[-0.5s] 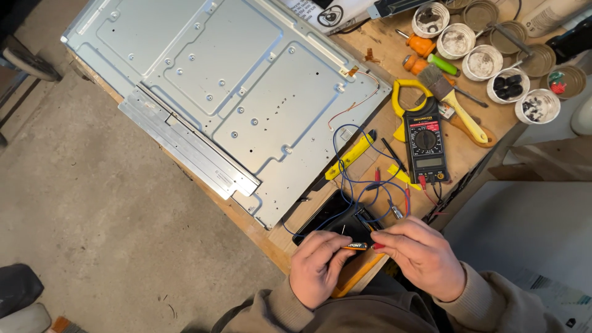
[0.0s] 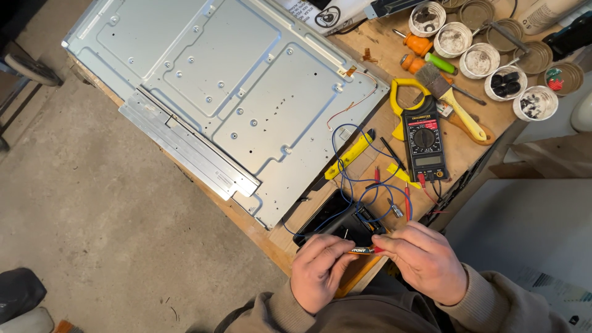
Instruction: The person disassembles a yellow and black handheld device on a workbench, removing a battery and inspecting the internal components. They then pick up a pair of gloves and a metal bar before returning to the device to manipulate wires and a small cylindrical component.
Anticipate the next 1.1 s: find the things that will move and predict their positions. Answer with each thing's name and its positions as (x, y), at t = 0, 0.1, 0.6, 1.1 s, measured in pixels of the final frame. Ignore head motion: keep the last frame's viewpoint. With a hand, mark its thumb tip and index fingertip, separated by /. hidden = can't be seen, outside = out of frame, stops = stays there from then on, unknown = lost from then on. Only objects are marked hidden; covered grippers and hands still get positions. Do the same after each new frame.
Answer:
right hand: (389, 250)/(376, 237) (388, 252)/(377, 237) (381, 255)/(374, 239) (377, 262)/(384, 229)

